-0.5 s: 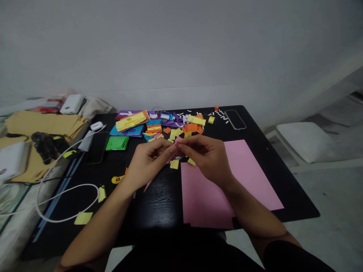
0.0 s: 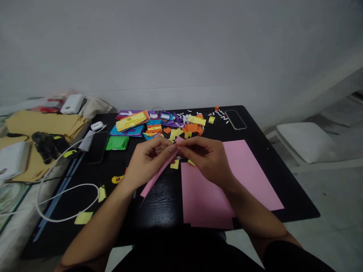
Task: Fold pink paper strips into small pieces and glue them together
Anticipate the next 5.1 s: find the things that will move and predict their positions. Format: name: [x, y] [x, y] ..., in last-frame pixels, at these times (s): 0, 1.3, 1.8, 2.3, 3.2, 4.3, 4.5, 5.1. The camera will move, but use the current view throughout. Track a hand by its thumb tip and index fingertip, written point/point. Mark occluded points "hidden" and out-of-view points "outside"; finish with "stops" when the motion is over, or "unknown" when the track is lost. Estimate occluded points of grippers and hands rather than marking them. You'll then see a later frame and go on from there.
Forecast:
pink paper strip: [159, 172] [154, 178] [153, 178] [156, 175] [159, 175] [161, 172] [162, 173] [167, 161]
right hand: [177, 149]/[176, 145] [175, 152]/[176, 147] [176, 152]/[175, 148] [175, 152]/[174, 148] [175, 151]/[176, 151] [179, 143]/[180, 143] [179, 142]/[184, 147] [177, 145]/[181, 146]

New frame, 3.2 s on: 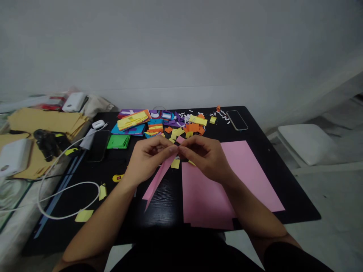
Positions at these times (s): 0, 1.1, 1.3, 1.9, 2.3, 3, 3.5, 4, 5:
pink paper strip: [161, 174] [162, 171] [163, 172] [169, 161] [175, 152] [186, 139] [177, 155] stops
left hand: [178, 147]/[175, 152] [181, 147]/[178, 151] [182, 149]/[180, 153] [181, 150]/[178, 154] [180, 150]/[174, 154] [171, 149]/[164, 152] [164, 142]/[161, 140] [172, 142]/[168, 142] [176, 146]/[170, 151]
right hand: [177, 150]/[178, 150] [181, 143]/[182, 142] [181, 142]/[185, 146] [179, 144]/[183, 145] [186, 139]/[190, 139] [199, 128]/[202, 129] [184, 168]/[180, 162] [172, 150]/[169, 155] [172, 148]/[171, 159]

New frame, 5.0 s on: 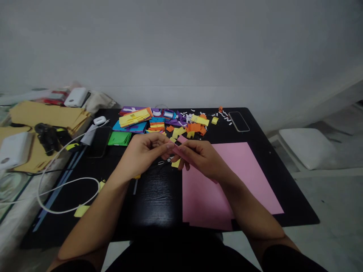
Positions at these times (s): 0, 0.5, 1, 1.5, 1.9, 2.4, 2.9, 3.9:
pink paper strip: [180, 153] [191, 161] [194, 167] [191, 170] [196, 173] [195, 170] [195, 170] [176, 151]
left hand: [179, 145]/[172, 149] [176, 142]/[172, 147] [178, 144]/[175, 150] [178, 147]/[175, 152] [179, 150]/[180, 145] [179, 150]/[180, 146] [176, 144]/[174, 147] [174, 143]/[171, 146]
right hand: [174, 147]/[173, 158] [175, 144]/[172, 154] [177, 142]/[176, 148] [176, 145]/[179, 148] [179, 143]/[181, 149] [177, 146]/[179, 150] [174, 149]/[176, 150] [174, 149]/[173, 156]

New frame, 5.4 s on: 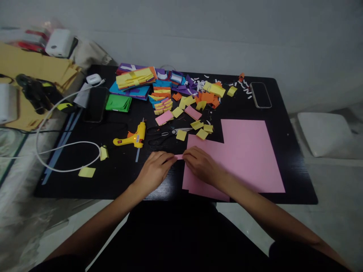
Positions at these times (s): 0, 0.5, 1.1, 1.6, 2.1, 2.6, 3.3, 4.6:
left hand: [171, 163]/[177, 159] [172, 162]/[178, 159] [173, 163]/[178, 160] [172, 168]/[179, 161] [170, 171]/[180, 159] [170, 173]/[180, 159] [171, 172]/[180, 160] [165, 172]/[167, 161]
right hand: [187, 158]/[182, 162] [189, 159]/[182, 163] [189, 159]/[181, 162] [191, 165]/[181, 162] [190, 165]/[181, 157] [201, 162]/[199, 154] [186, 166]/[178, 157] [193, 165]/[191, 155]

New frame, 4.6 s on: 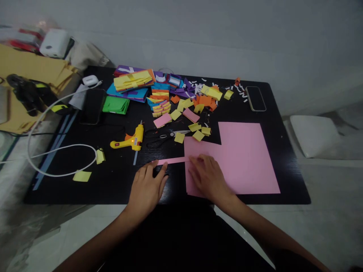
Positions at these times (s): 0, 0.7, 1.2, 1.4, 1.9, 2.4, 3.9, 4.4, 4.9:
pink paper strip: [179, 159] [179, 160] [178, 159] [178, 159] [179, 160] [186, 161] [184, 164] [183, 148] [183, 152]
left hand: [164, 175]/[165, 163] [164, 175]/[165, 164] [162, 175]/[165, 163] [162, 175]/[164, 163] [165, 173]/[166, 163] [180, 164]/[184, 162] [182, 154]/[188, 151] [181, 157]/[177, 167] [183, 162]/[179, 171]
right hand: [191, 168]/[190, 157] [202, 163]/[199, 156] [203, 161]/[201, 156] [204, 160]/[201, 156] [203, 160]/[198, 152] [196, 160]/[192, 162] [184, 164]/[185, 157] [187, 161]/[183, 150] [190, 148]/[187, 149]

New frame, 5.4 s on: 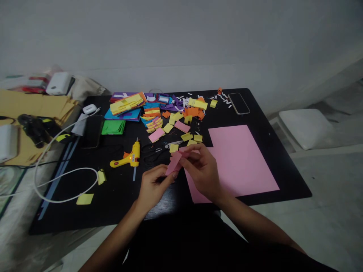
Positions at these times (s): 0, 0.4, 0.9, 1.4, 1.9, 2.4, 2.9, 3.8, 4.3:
pink paper strip: [175, 162] [174, 163] [173, 166] [175, 133] [176, 133] [177, 134] [171, 130] [165, 119] [164, 116]
left hand: [178, 172]/[175, 182] [173, 171]/[173, 176] [171, 154]/[175, 152] [164, 120]/[167, 114] [164, 125]/[164, 113] [168, 126]/[165, 117] [161, 121]/[158, 124] [145, 116]/[143, 117] [143, 112]/[143, 114]
right hand: [178, 157]/[184, 153] [177, 158]/[181, 150] [169, 157]/[173, 148] [171, 124]/[171, 121] [174, 124]/[169, 116] [176, 126]/[169, 118] [173, 130]/[173, 123] [183, 120]/[194, 113] [180, 121]/[191, 113]

